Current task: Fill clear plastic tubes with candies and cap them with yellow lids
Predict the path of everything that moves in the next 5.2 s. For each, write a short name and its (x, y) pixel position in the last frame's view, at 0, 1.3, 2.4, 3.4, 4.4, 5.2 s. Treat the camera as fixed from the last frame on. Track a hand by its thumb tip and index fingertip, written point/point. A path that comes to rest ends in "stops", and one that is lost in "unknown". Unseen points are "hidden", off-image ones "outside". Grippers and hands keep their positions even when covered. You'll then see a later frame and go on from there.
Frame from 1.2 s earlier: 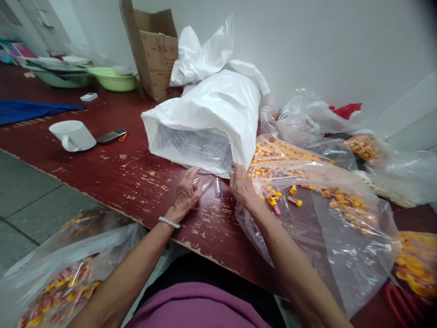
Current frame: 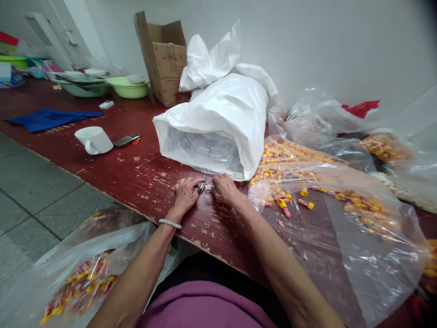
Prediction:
bunch of clear plastic tubes: (205, 187) (219, 202) (220, 204) (218, 209) (231, 219) (229, 218)
yellow lid with candy: hidden hidden hidden (283, 204) (244, 216) (242, 215)
left hand: (193, 189)/(203, 181) (227, 222)/(228, 191) (225, 213)/(224, 198) (230, 218)/(228, 206) (242, 230)/(239, 222) (237, 230)/(239, 220)
right hand: (216, 188)/(212, 185) (215, 214)/(226, 186) (225, 214)/(227, 201) (285, 208)/(283, 203) (243, 227)/(240, 219) (259, 225)/(255, 215)

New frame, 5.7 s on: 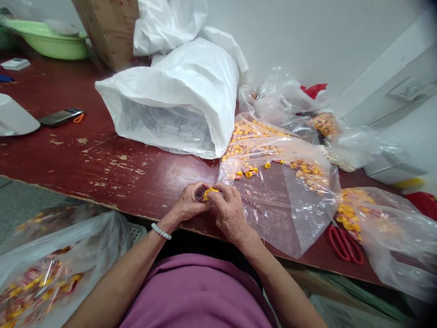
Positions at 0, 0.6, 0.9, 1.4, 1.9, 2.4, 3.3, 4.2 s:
bunch of clear plastic tubes: (201, 194) (200, 191) (202, 193) (203, 196) (204, 193) (203, 194) (203, 195) (172, 216)
yellow lid with candy: (213, 190) (211, 185) (214, 188) (208, 189) (206, 186) (205, 187) hidden hidden
yellow lid with candy: (239, 174) (240, 173) (242, 179) (215, 192) (214, 189) (214, 190) hidden hidden
left hand: (209, 204)/(211, 194) (211, 200)/(210, 190) (211, 202)/(211, 191) (208, 203)/(209, 197) (209, 202)/(209, 195) (209, 203)/(209, 195) (211, 202)/(210, 197) (189, 229)/(189, 221)
right hand: (217, 202)/(206, 196) (249, 173)/(247, 172) (244, 175)/(239, 174) (224, 191)/(213, 185) (243, 179)/(237, 176) (240, 180)/(236, 173) (198, 207)/(202, 194) (168, 235)/(158, 214)

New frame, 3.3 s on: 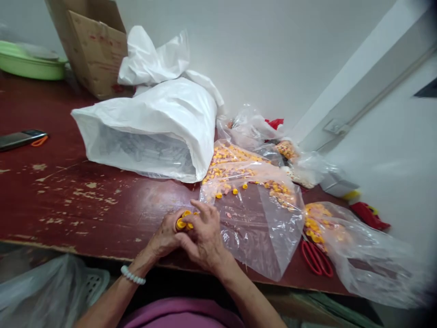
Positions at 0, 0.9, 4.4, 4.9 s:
bunch of clear plastic tubes: (183, 222) (147, 250) hidden hidden
left hand: (191, 229)/(190, 223) (166, 264)/(166, 255) (184, 155)/(183, 148) unknown
right hand: (177, 237)/(181, 222) (140, 276)/(130, 251) (222, 220)/(218, 215) unknown

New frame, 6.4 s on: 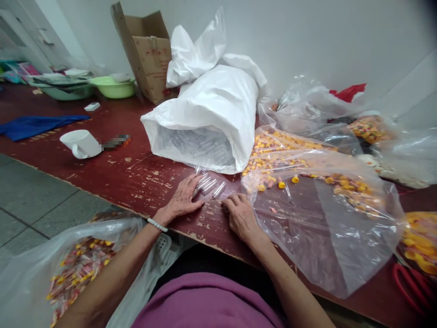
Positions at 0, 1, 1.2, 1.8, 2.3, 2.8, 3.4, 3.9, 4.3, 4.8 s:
bunch of clear plastic tubes: (214, 189) (221, 191) (221, 191) (219, 197) (220, 202) (222, 204) (226, 209) (236, 221) (232, 209) (232, 208)
yellow lid with candy: hidden hidden hidden hidden hidden (279, 182) (273, 199) (253, 224) (244, 208) (244, 207)
left hand: (202, 200)/(203, 177) (214, 192)/(211, 185) (213, 196)/(214, 188) (222, 207)/(224, 195) (230, 212)/(225, 202) (237, 213)/(229, 203) (241, 219)/(235, 211) (247, 229)/(245, 225) (248, 218)/(242, 212) (244, 217)/(240, 210)
right hand: (231, 209)/(221, 203) (228, 196)/(229, 187) (227, 196)/(228, 189) (219, 199)/(220, 188) (221, 210)/(230, 186) (280, 184)/(280, 181) (275, 198)/(270, 196) (260, 195)/(256, 189) (287, 182)/(284, 181) (294, 181)/(290, 180)

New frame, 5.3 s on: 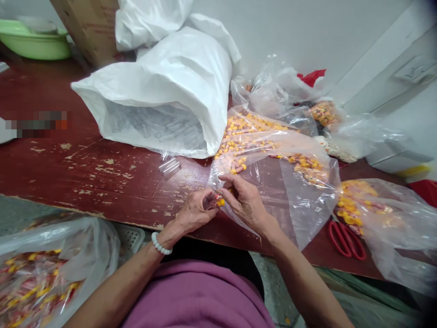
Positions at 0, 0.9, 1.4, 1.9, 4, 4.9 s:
bunch of clear plastic tubes: (212, 200) (204, 197) (209, 200) (218, 206) (3, 285) hidden
bunch of clear plastic tubes: (169, 167) (169, 167) (169, 167) (169, 167) (169, 167) (165, 176)
yellow lid with candy: (221, 194) (207, 192) (212, 193) hidden hidden hidden
yellow lid with candy: hidden (239, 168) (238, 177) (220, 202) hidden hidden
left hand: (216, 208)/(218, 203) (208, 208)/(208, 202) (213, 212)/(215, 203) (215, 217)/(222, 212) (33, 262)/(11, 266) (159, 190)/(161, 169)
right hand: (221, 190)/(218, 180) (243, 172)/(240, 166) (238, 179)/(236, 176) (228, 180)/(221, 171) (188, 199)/(178, 193) (175, 180)/(167, 174)

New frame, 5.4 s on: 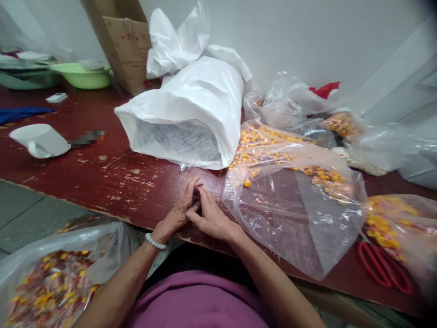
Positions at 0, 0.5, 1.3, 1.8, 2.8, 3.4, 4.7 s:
bunch of clear plastic tubes: (197, 197) (197, 197) (208, 211) (216, 211) (221, 213) (224, 224) (206, 221)
yellow lid with candy: (247, 183) (249, 179) (222, 208) (223, 206) (228, 207) (227, 227) (199, 211)
left hand: (203, 202)/(199, 177) (209, 200)/(209, 193) (218, 215)/(222, 209) (230, 217)/(230, 215) (230, 223)/(231, 216) (228, 229)/(233, 231) (216, 219)/(213, 213)
right hand: (191, 212)/(193, 188) (248, 181)/(247, 176) (231, 197)/(225, 188) (269, 177)/(263, 171) (247, 195)/(244, 187) (217, 192)/(217, 178) (198, 239)/(196, 205)

